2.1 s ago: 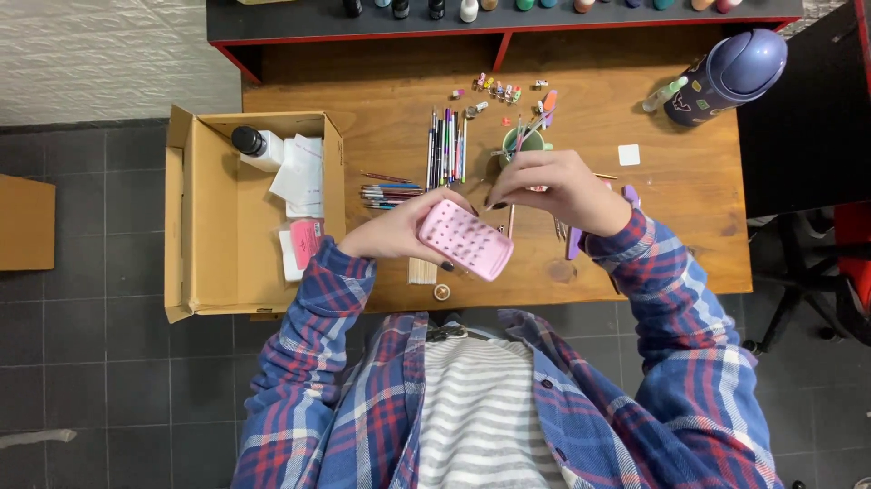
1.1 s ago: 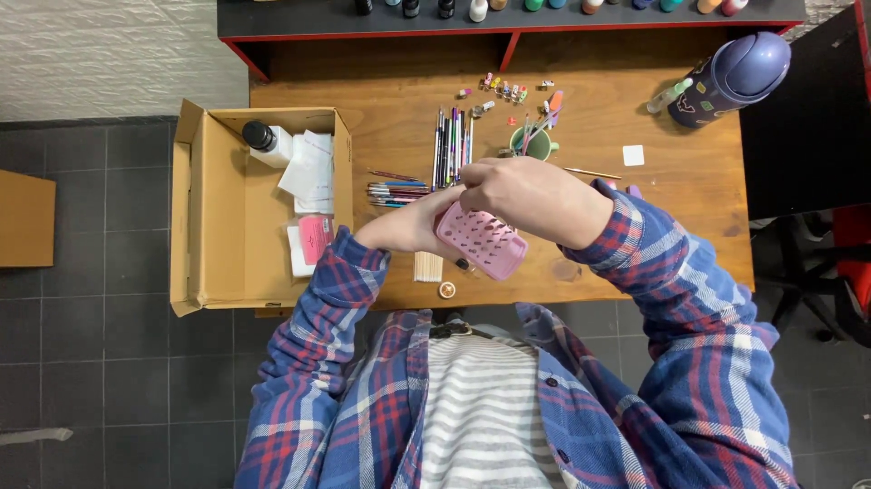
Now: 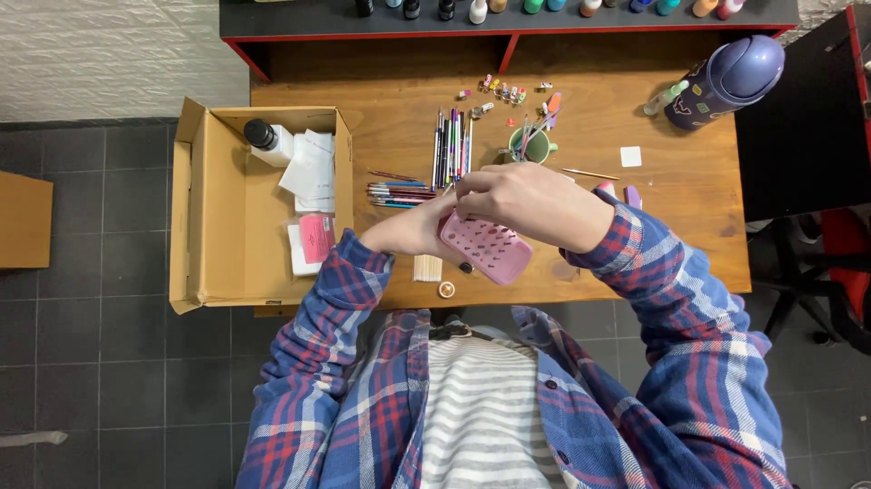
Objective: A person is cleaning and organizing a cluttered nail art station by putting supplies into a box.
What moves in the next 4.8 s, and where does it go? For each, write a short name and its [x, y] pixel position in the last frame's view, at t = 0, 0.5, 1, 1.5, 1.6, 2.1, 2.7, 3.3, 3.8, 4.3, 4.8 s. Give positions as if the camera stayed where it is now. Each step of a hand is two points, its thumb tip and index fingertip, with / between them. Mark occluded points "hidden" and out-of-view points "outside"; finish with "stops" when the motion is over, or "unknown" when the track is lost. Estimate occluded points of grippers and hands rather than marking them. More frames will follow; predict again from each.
pink drill bit holder: [485, 246] [485, 246] [482, 242] [484, 248] [484, 248] [449, 219] [424, 231] [465, 228] [469, 221] stops
clear plastic lid: hidden hidden hidden hidden hidden [477, 255] [469, 248] [482, 206] [484, 196] [473, 212] [466, 214]
left hand: [471, 268]/[484, 215] [471, 267]/[484, 213] [469, 269]/[486, 214] [469, 274]/[489, 207] [469, 274]/[489, 206] [448, 258]/[445, 197] [427, 257]/[403, 213] [460, 256]/[442, 193] [465, 249]/[450, 186] stops
right hand: [467, 214]/[472, 214] [471, 212]/[470, 210] [481, 193]/[485, 195] [473, 198]/[486, 205] [475, 202]/[485, 209] [517, 207]/[506, 193] [470, 269]/[477, 231] [494, 243]/[492, 171] [501, 232]/[492, 170] [494, 243]/[476, 188] [489, 245]/[469, 188]

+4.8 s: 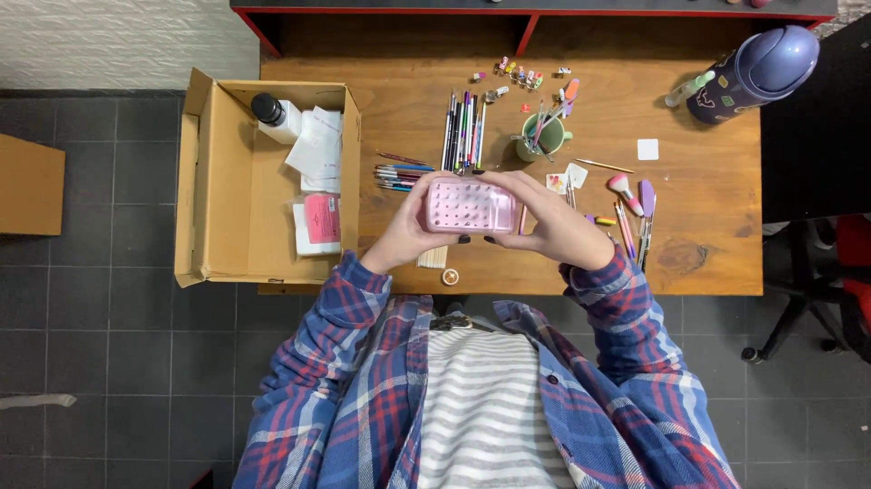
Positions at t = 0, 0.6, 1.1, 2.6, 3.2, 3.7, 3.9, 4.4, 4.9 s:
pink drill bit holder: [471, 208] [407, 242] [257, 202] [277, 167] stops
clear plastic lid: [471, 204] [404, 243] [252, 200] [277, 169] stops
pink and white dust brush: [625, 192] [625, 192] [625, 192] [625, 192] [625, 192] [625, 192] [624, 186] [613, 188] [567, 221]
left hand: [465, 241]/[453, 171] [402, 268]/[393, 219] [280, 236]/[240, 212] [320, 207]/[321, 193] [429, 236]/[435, 222] [489, 235]/[491, 218] [519, 230]/[521, 215] [570, 228]/[571, 205] [582, 222]/[579, 218]
right hand: [493, 237]/[475, 177] [425, 264]/[399, 211] [354, 251]/[326, 194] [429, 186]/[429, 168] [595, 257]/[604, 248] [632, 218]/[635, 213] [630, 204]/[632, 193] [619, 200]/[623, 190] [633, 202]/[641, 194]

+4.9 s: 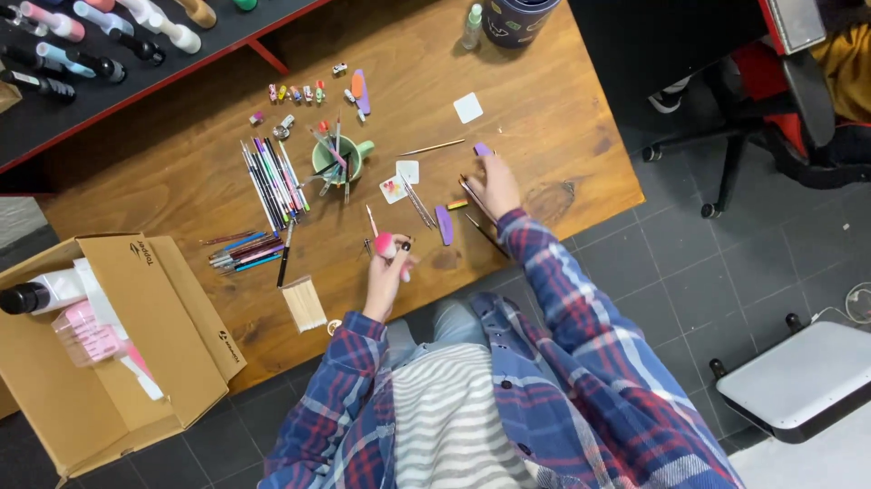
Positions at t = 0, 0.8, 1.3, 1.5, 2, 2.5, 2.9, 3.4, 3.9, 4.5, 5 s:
pink and white dust brush: [391, 251] [404, 254] [413, 254] [406, 260] [397, 266] [367, 276] [353, 294] [371, 273] [421, 229] [412, 232] [388, 242]
purple nail buffer: [483, 152] [441, 224] [436, 263] [431, 267] [417, 274] [394, 279] [381, 296] [396, 280] [438, 240] [429, 246] [412, 254]
small metal scissors: [504, 205] [504, 205] [504, 205] [502, 199] [508, 195] [485, 182] [487, 166] [491, 167] [452, 218] [444, 219] [419, 229]
dark metal tweezers: [514, 227] [514, 227] hidden hidden hidden hidden hidden hidden [457, 212] [463, 220] [504, 204]
left hand: [405, 245]/[406, 238] [426, 246]/[422, 235] [438, 247]/[432, 245] [430, 254]/[432, 248] [418, 261]/[421, 253] [389, 270]/[391, 257] [375, 287]/[378, 275] [393, 267]/[397, 265] [446, 238]/[441, 230] [448, 243]/[436, 232] [425, 250]/[412, 239]
right hand: [466, 183]/[471, 170] [440, 235]/[445, 206] [500, 219]/[501, 212] [502, 211]/[510, 205] [505, 205]/[512, 202] [487, 185]/[493, 177] [486, 169]/[493, 160] [487, 167]/[490, 160] [458, 215]/[457, 196] [456, 227]/[459, 205] [502, 193]/[507, 177]

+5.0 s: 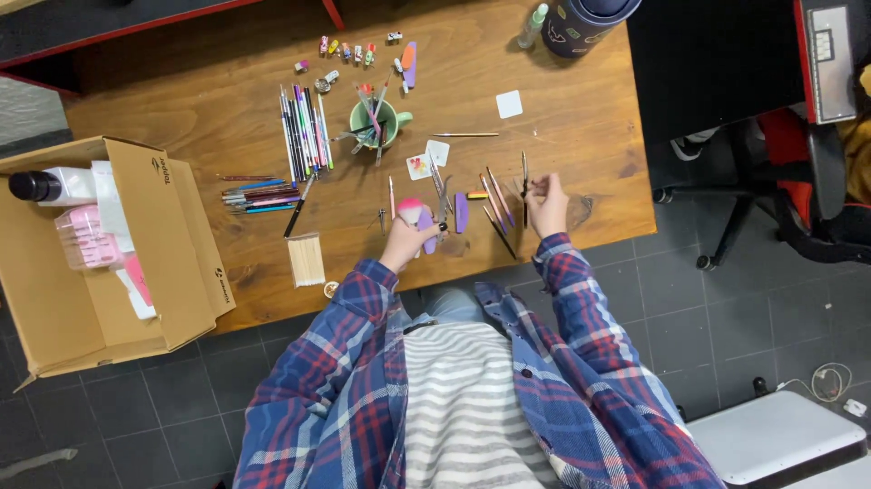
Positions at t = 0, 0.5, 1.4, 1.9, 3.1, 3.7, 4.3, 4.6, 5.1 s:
pink and white dust brush: [410, 213] [379, 225] [135, 329] [75, 306] [82, 296] [127, 291] [120, 321] [118, 317] [115, 311]
purple nail buffer: [427, 231] [400, 240] [159, 341] [99, 317] [110, 328] [108, 324] stops
small metal scissors: [442, 206] [411, 222] [127, 332] [76, 309] hidden hidden hidden hidden hidden
dark metal tweezers: [525, 204] [509, 203] [166, 283] [115, 283] hidden hidden hidden hidden hidden
left hand: [443, 229]/[432, 215] [414, 234]/[401, 225] [129, 337]/[119, 322] [63, 319]/[57, 313] [53, 317]/[39, 307] [104, 315]/[86, 295] [65, 326]/[57, 304] [34, 320]/[26, 306] [152, 299]/[150, 286]
right hand: [527, 191]/[536, 177] [509, 203]/[515, 192] [164, 288]/[159, 272] [117, 289]/[119, 280] [121, 298]/[130, 289] [71, 296]/[76, 283] [120, 298]/[116, 292] [94, 291]/[77, 282] [289, 221]/[290, 215]

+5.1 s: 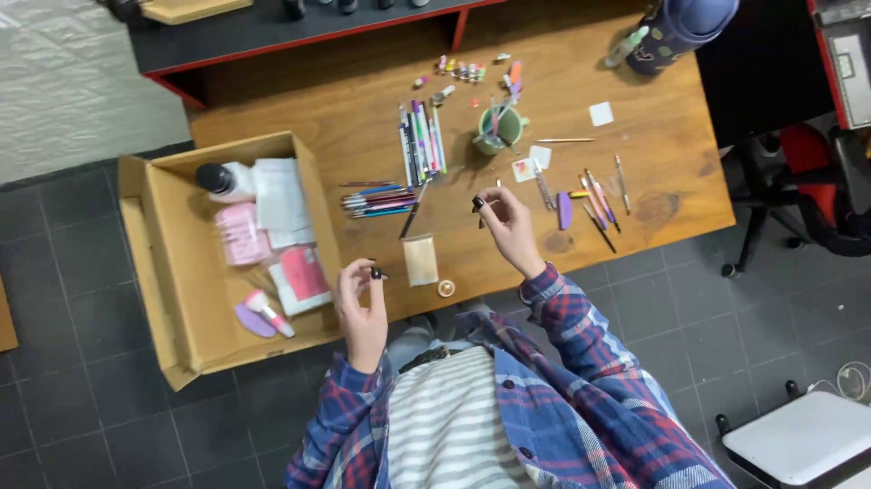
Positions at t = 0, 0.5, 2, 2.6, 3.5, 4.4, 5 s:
purple and orange nail files: [514, 76] [514, 76] [542, 86] [490, 172] [459, 202] [468, 198] [459, 199]
green mug with brushes: [499, 129] [499, 129] [499, 129] [499, 129] [499, 126] [573, 99] [565, 104]
left hand: [372, 274]/[370, 263] [435, 224]/[427, 216] [473, 192]/[466, 181] [489, 167]/[483, 160] [453, 197]/[451, 196] [465, 192]/[462, 186] [454, 190]/[453, 185]
right hand: [478, 204]/[477, 199] [554, 112]/[556, 108] [548, 101]/[550, 86] [502, 184]/[500, 162] [492, 153]/[507, 100] [555, 120]/[589, 85] [575, 124]/[619, 94]

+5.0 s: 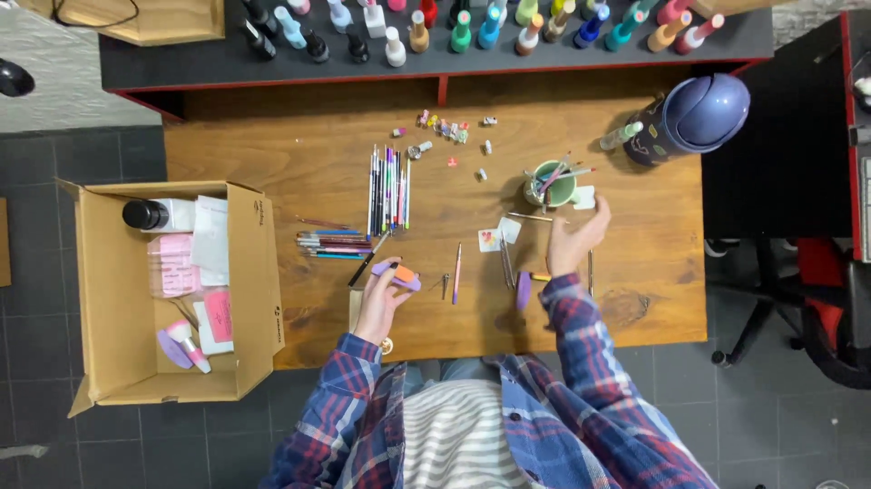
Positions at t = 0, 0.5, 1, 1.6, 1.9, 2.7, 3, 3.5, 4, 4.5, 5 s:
purple and orange nail files: [397, 276] [384, 263] [366, 262] [364, 255] [375, 228] [349, 240] [309, 281] [180, 364] [116, 360] [148, 344] [183, 327]
strip of colorful decorated nail tips: [442, 128] [442, 128] [439, 128] [434, 136] [442, 151] [431, 174] [354, 233] [208, 307] [202, 320] stops
left hand: [395, 265]/[398, 257] [380, 256]/[382, 249] [361, 253]/[364, 248] [356, 247]/[358, 242] [366, 221]/[373, 215] [344, 231]/[350, 223] [302, 273]/[304, 260] [173, 356]/[180, 337] [103, 351]/[113, 336] [139, 335]/[142, 324] [188, 327]/[181, 315]
right hand: [548, 212]/[596, 192] [453, 164]/[456, 150] [457, 145]/[465, 133] [449, 148]/[452, 144] [453, 164]/[457, 159] [447, 197]/[458, 183] [381, 249]/[383, 225] [243, 303]/[230, 281] [206, 284]/[188, 285] [225, 266]/[207, 269] [170, 310]/[147, 308]

